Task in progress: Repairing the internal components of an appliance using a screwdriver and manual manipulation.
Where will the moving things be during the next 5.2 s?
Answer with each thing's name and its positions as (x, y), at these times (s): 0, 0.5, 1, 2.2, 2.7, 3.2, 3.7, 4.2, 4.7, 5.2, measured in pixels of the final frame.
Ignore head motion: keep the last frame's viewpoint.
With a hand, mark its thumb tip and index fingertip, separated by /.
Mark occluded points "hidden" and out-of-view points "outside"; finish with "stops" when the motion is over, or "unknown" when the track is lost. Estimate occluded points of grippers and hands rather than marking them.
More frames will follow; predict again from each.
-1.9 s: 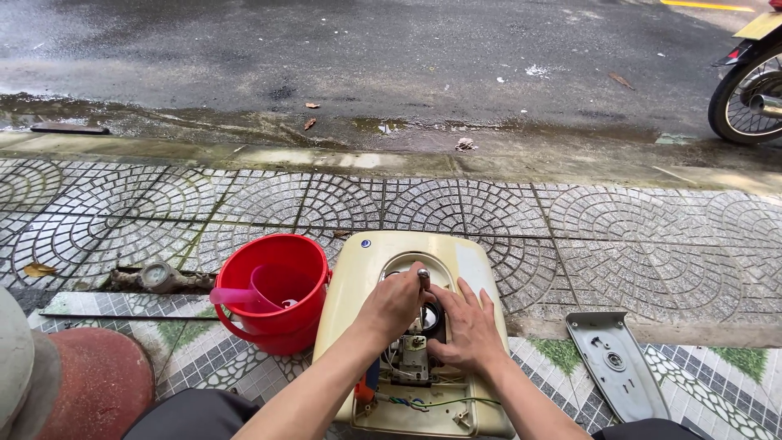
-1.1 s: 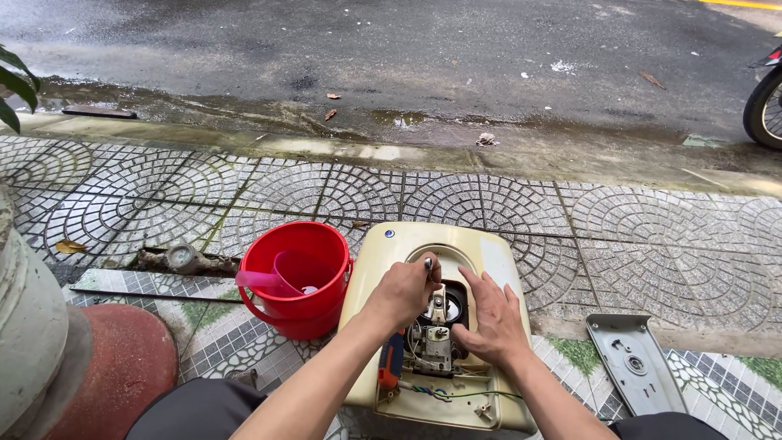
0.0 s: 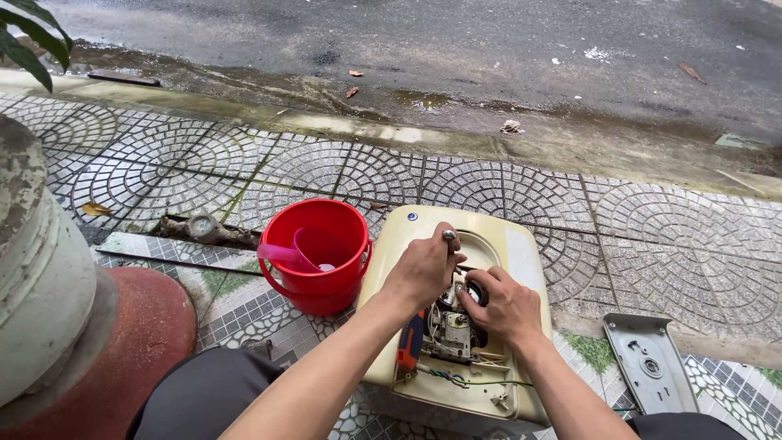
silver metal socket wrench: (448, 242) (440, 234) (447, 254) (449, 240) (444, 233) (467, 268) (480, 279) (482, 279) (463, 241) (459, 240)
left hand: (462, 255)/(453, 248) (460, 247)/(450, 240) (459, 266)/(455, 261) (458, 248)/(453, 240) (454, 242)/(449, 235) (469, 274)/(469, 266) (467, 286)/(477, 279) (467, 282)/(474, 275) (468, 249)/(465, 240) (464, 251)/(462, 241)
right hand: (462, 291)/(466, 283) (458, 289)/(459, 286) (487, 287)/(486, 281) (459, 288)/(465, 282) (466, 294)/(465, 285) (478, 301)/(481, 286) (473, 298)/(476, 292) (473, 296)/(478, 290) (464, 292)/(466, 284) (472, 295)/(471, 280)

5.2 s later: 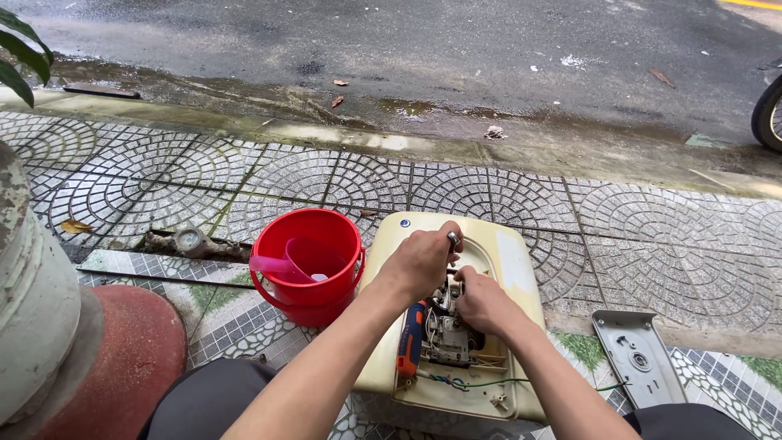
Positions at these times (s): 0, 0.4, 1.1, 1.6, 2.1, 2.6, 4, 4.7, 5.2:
silver metal socket wrench: (451, 244) (466, 273) (466, 277) (446, 239) (445, 241) (463, 278) (460, 255) (465, 272) (471, 285)
left hand: (456, 255)/(453, 246) (464, 280)/(465, 274) (465, 277)/(465, 271) (452, 248)/(450, 241) (451, 251)/(449, 244) (462, 285)/(464, 282) (459, 269)/(458, 259) (463, 278)/(466, 275) (462, 289)/(470, 287)

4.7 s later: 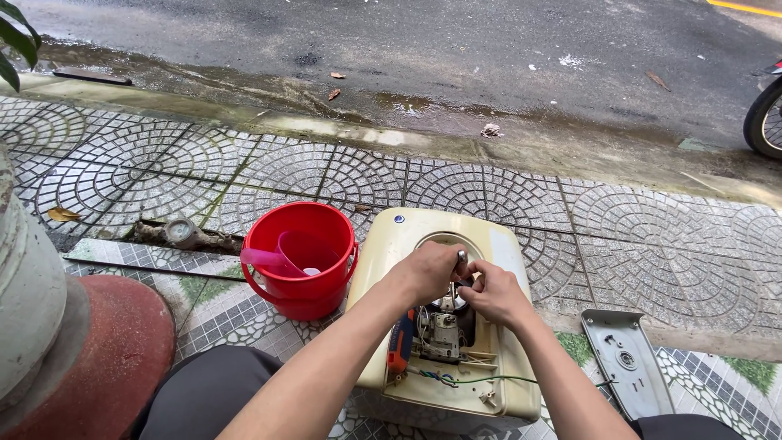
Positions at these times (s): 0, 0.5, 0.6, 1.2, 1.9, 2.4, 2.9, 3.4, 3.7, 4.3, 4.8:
silver metal socket wrench: (458, 269) (464, 282) (463, 281) (452, 247) (448, 248) (456, 271) (455, 277) (454, 262) (456, 271) (455, 272) (461, 264)
left hand: (456, 275)/(459, 273) (454, 286)/(462, 284) (453, 285)/(460, 284) (458, 257)/(456, 258) (453, 258)/(451, 257) (460, 279)/(459, 276) (458, 282)/(458, 282) (458, 268)/(456, 268) (457, 280)/(457, 277) (452, 277)/(458, 278) (463, 278)/(457, 268)
right hand: (461, 292)/(463, 284) (461, 295)/(464, 291) (461, 296)/(464, 292) (447, 294)/(449, 287) (452, 294)/(451, 293) (467, 297)/(463, 288) (464, 306)/(459, 296) (460, 317)/(458, 304) (452, 313)/(457, 299) stops

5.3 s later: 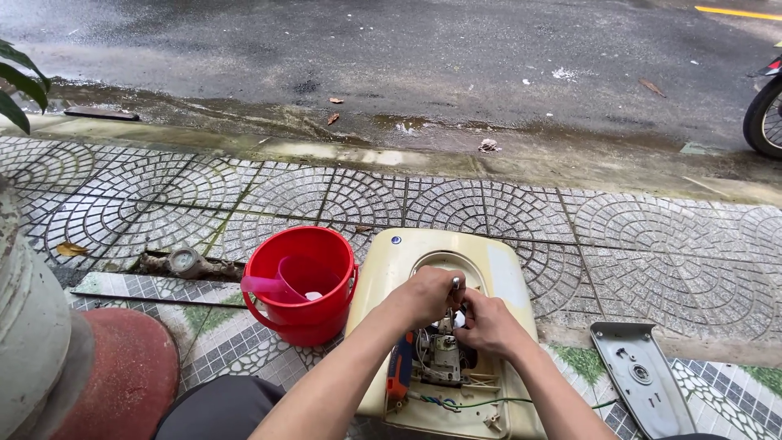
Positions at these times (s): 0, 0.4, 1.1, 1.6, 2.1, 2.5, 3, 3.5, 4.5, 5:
silver metal socket wrench: (455, 291) (453, 299) (452, 288) (457, 299) (443, 264) (446, 260) (445, 261) (447, 265) (462, 295) (454, 274)
left hand: (454, 299)/(453, 299) (448, 301)/(453, 306) (458, 296)/(455, 293) (456, 302)/(456, 303) (452, 275)/(450, 270) (453, 273)/(451, 270) (451, 271)/(449, 268) (454, 276)/(451, 272) (461, 303)/(459, 302) (458, 284)/(458, 278)
right hand: (457, 336)/(459, 317) (456, 336)/(462, 319) (457, 336)/(461, 318) (455, 334)/(464, 319) (457, 315)/(448, 308) (449, 315)/(452, 310) (452, 315)/(454, 311) (447, 314)/(448, 309) (467, 311)/(471, 309) (452, 305)/(459, 303)

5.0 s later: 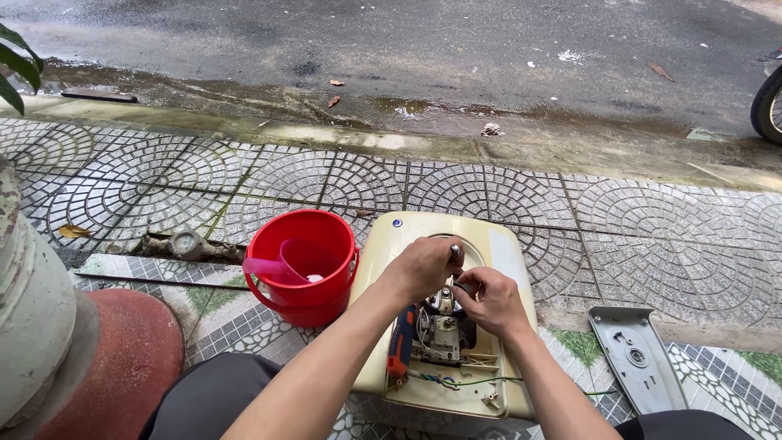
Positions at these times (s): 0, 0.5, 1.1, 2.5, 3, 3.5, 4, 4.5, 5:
silver metal socket wrench: (455, 257) (452, 255) (451, 256) (455, 282) stops
left hand: (458, 267)/(459, 261) (456, 262)/(455, 258) (454, 263)/(453, 260) (453, 288)/(454, 291) (452, 286)/(453, 292) (454, 286)/(457, 294) (455, 284)/(455, 286) (446, 288)/(451, 297) (449, 284)/(454, 293)
right hand: (453, 287)/(460, 285) (447, 295)/(447, 291) (448, 297)/(447, 288) (453, 309)/(465, 298) (451, 308)/(464, 299) (449, 309)/(463, 300) (450, 311)/(463, 299) (457, 315)/(467, 300) (453, 307)/(459, 300)

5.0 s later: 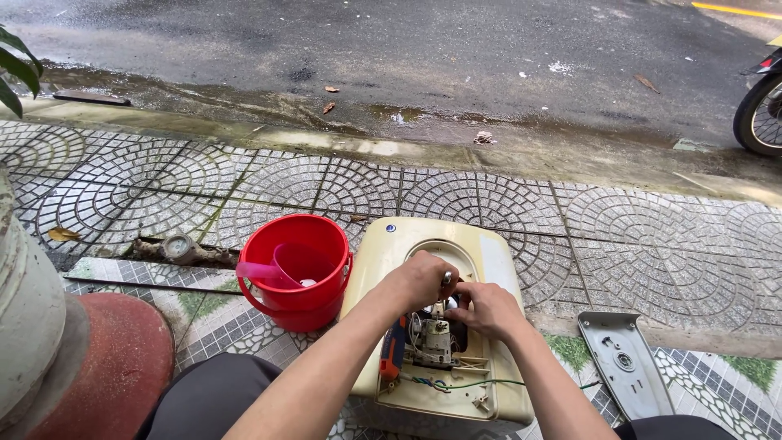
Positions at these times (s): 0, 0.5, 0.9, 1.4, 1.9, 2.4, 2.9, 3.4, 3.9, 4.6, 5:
silver metal socket wrench: (446, 287) (452, 287) (445, 276) (448, 287) (448, 286) (447, 279) (442, 279) (443, 280) (450, 273) (437, 246) (443, 258)
left hand: (441, 288)/(447, 297) (446, 288)/(448, 295) (451, 285)/(448, 283) (442, 289)/(447, 295) (441, 288)/(446, 298) (448, 285)/(445, 284) (450, 290)/(448, 289) (449, 287)/(448, 290) (455, 280)/(451, 276) (447, 263)/(442, 254) (447, 276)/(443, 268)
right hand: (445, 312)/(452, 304) (444, 312)/(453, 307) (448, 312)/(449, 299) (444, 312)/(448, 300) (443, 312)/(450, 304) (444, 312)/(450, 301) (447, 312)/(449, 298) (445, 313)/(449, 300) (445, 313)/(450, 299) (442, 301)/(447, 297) (444, 310)/(450, 288)

